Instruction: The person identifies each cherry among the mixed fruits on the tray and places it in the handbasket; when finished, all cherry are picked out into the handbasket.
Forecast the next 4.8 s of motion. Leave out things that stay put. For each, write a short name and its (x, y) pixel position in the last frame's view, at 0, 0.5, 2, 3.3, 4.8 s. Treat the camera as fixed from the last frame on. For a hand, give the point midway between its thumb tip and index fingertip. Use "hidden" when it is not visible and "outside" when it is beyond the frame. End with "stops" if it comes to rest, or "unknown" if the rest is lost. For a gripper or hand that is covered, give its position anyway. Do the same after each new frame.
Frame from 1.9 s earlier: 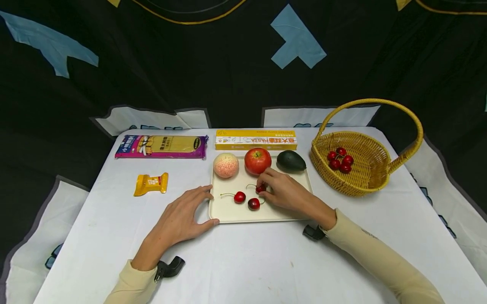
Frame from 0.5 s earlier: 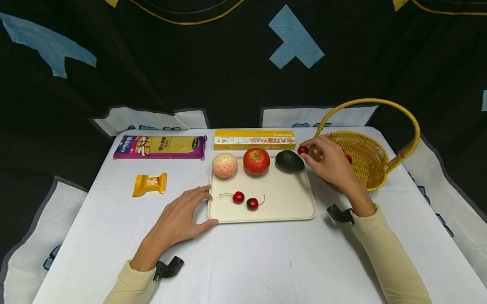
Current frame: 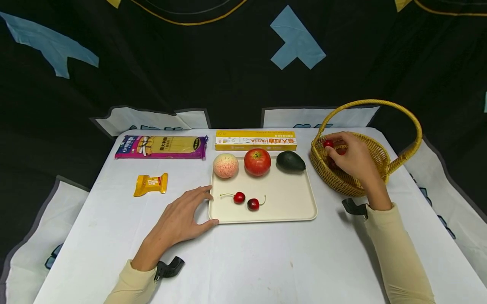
red cherry with stem: (329, 144) (333, 154) (333, 155) (333, 155) hidden
dark red cherry with stem: (253, 204) (253, 204) (253, 204) (253, 204) (301, 172)
right hand: (320, 144) (324, 153) (312, 148) (248, 206) (294, 174)

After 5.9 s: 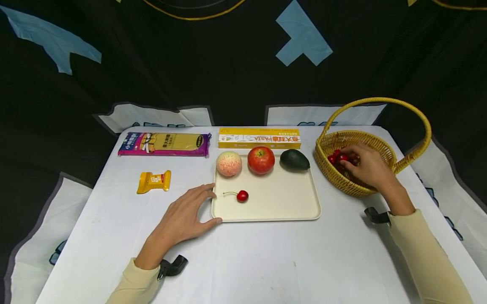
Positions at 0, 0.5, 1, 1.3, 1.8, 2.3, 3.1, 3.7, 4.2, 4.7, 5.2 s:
bright red cherry with long stem: (242, 196) (242, 196) (242, 196) (242, 196) (242, 196) (242, 196) (242, 196) (246, 198) (256, 196) (270, 188) (304, 171)
right hand: (335, 158) (336, 158) (336, 157) (330, 154) (306, 156) (272, 173) (240, 198) (240, 202) (249, 200) (264, 192) (296, 173)

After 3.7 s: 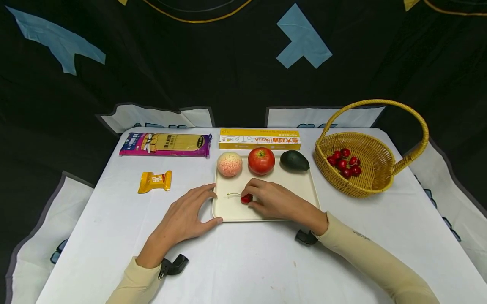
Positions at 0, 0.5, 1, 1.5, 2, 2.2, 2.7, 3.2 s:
bright red cherry with long stem: (247, 198) (257, 196) (271, 188) (304, 171) (335, 159) (341, 157) (352, 159) hidden
right hand: (240, 202) (250, 199) (264, 192) (296, 173) (327, 160) (334, 159) (344, 160) unknown

